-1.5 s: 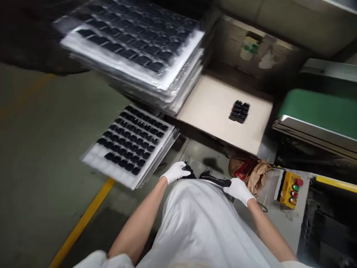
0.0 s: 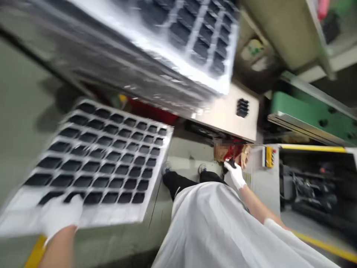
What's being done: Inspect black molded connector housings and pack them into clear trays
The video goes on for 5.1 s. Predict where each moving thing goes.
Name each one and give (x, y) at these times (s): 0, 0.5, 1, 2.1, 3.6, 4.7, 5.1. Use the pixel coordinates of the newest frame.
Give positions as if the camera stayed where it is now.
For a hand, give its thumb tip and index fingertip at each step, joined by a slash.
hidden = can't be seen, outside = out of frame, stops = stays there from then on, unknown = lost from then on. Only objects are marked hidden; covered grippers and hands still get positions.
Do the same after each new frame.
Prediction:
black connector housing: hidden (312, 99) (312, 99) (246, 109) (172, 169) (180, 188) (183, 179)
black connector housing: hidden (298, 116) (298, 116) (132, 215) (203, 174) (215, 190) (217, 186)

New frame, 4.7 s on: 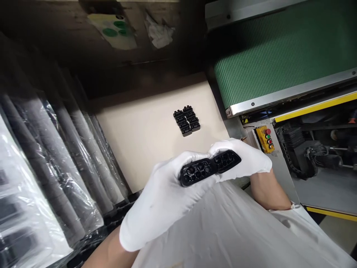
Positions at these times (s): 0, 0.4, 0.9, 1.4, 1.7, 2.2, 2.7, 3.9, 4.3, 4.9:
black connector housing: (197, 172) (197, 162) (193, 157) (212, 145) (214, 140) (194, 134) (198, 113) (202, 67) (218, 20) (238, 1)
black connector housing: (226, 161) (227, 156) (224, 155) (231, 136) (232, 132) (219, 128) hidden hidden (253, 16) (253, 16)
slim metal utility knife: hidden hidden hidden hidden hidden outside outside (223, 51) (226, 27) (238, 3)
left hand: (217, 176)/(211, 163) (219, 172)/(211, 159) (213, 167)/(203, 153) (216, 144)/(208, 131) (219, 141)/(213, 128) (199, 137)/(196, 133) (204, 113)/(200, 112) (208, 73)/(205, 70) (217, 50)/(215, 36) (230, 39)/(227, 16)
right hand: (210, 184)/(208, 166) (212, 178)/(211, 163) (210, 172)/(207, 160) (214, 152)/(213, 140) (217, 149)/(215, 136) (219, 129)/(220, 128) unknown

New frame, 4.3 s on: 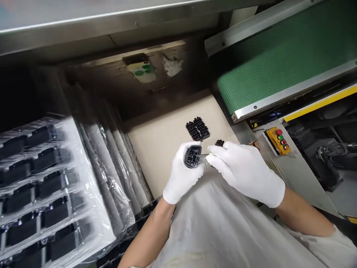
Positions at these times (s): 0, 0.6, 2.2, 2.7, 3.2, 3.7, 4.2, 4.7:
black connector housing: (192, 156) (212, 152) (231, 137) (238, 138) (245, 128) (256, 112) (275, 126) (288, 129)
slim metal utility knife: (205, 156) (218, 143) (239, 134) (253, 127) (281, 126) (318, 125) (306, 142) (299, 157)
left hand: (200, 161)/(199, 145) (217, 152)/(211, 137) (236, 133)/(237, 129) (243, 139)/(239, 136) (244, 151)/(245, 149) (270, 125)/(268, 106) (291, 152)/(299, 118) (333, 143)/(304, 125)
right hand: (216, 158)/(213, 161) (241, 141)/(235, 144) (262, 137)/(258, 135) (248, 129)/(252, 138) (250, 141)/(253, 154) (310, 121)/(290, 131) (298, 133)/(280, 142) (291, 144)/(274, 152)

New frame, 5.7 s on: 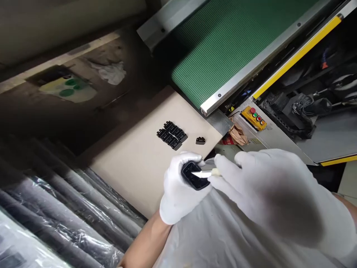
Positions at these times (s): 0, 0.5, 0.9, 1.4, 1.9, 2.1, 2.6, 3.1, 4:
black connector housing: (195, 176) (178, 194) (190, 179) (183, 187) (188, 188) (188, 185) (184, 191) (178, 189) outside
slim metal utility knife: (208, 173) (183, 198) hidden hidden hidden hidden hidden hidden outside
left hand: (209, 174)/(199, 160) (190, 187)/(186, 180) (191, 183)/(192, 176) (181, 185)/(183, 183) (185, 186)/(186, 183) (187, 185)/(189, 182) (180, 190)/(180, 187) (177, 194)/(178, 188) outside
right hand: (229, 177)/(229, 178) (199, 210)/(196, 208) (189, 181)/(192, 191) (181, 187)/(183, 201) (185, 188)/(186, 201) (187, 187)/(188, 196) (181, 192)/(185, 206) (184, 201)/(187, 216) (188, 264)/outside

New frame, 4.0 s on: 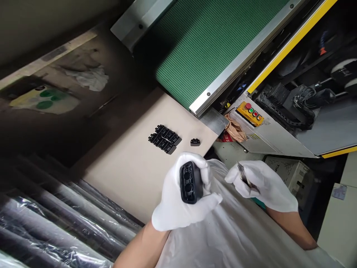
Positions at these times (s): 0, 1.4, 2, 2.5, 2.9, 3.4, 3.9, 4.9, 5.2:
black connector housing: (191, 182) (203, 176) (223, 201) (215, 220) (234, 224) (251, 228) (248, 207) (254, 220) (257, 228)
black connector housing: (195, 142) (195, 142) (195, 142) (235, 174) (245, 173) (275, 208) (252, 181) (277, 191) (273, 199)
slim metal utility knife: (245, 178) (187, 150) (76, 206) hidden hidden hidden hidden hidden hidden
left hand: (222, 195)/(206, 170) (209, 174)/(206, 169) (228, 205)/(221, 191) (228, 223)/(209, 209) (248, 227)/(230, 211) (266, 233)/(244, 209) (261, 210)/(241, 193) (272, 224)/(246, 201) (279, 233)/(247, 208)
right hand: (241, 166)/(226, 184) (185, 142)/(185, 142) (244, 171)/(229, 170) (238, 179)/(233, 167) (244, 175)/(237, 167) (268, 216)/(257, 200) (253, 201)/(238, 174) (270, 202)/(263, 180) (267, 213)/(260, 195)

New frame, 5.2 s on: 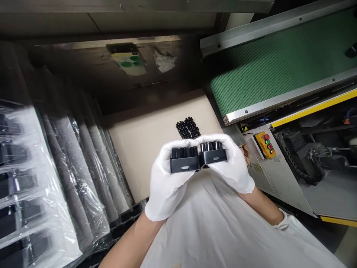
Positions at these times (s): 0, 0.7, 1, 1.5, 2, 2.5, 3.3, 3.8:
black connector housing: (185, 159) (189, 149) (193, 143) (197, 135) (193, 131) (191, 131) (199, 123) (206, 116)
black connector housing: (214, 153) (208, 144) (210, 141) (211, 133) (212, 127) (217, 127) (220, 116) (218, 112)
left hand: (200, 166)/(185, 146) (204, 153)/(193, 128) (204, 147)/(194, 121) (209, 141)/(195, 118) (203, 136)/(193, 114) (203, 133)/(183, 105) (204, 118)/(190, 100) (208, 117)/(199, 101)
right hand: (200, 157)/(202, 141) (205, 150)/(202, 127) (209, 144)/(201, 125) (207, 137)/(202, 114) (206, 138)/(206, 107) (214, 133)/(212, 114) (215, 123)/(213, 107) (213, 117)/(206, 107)

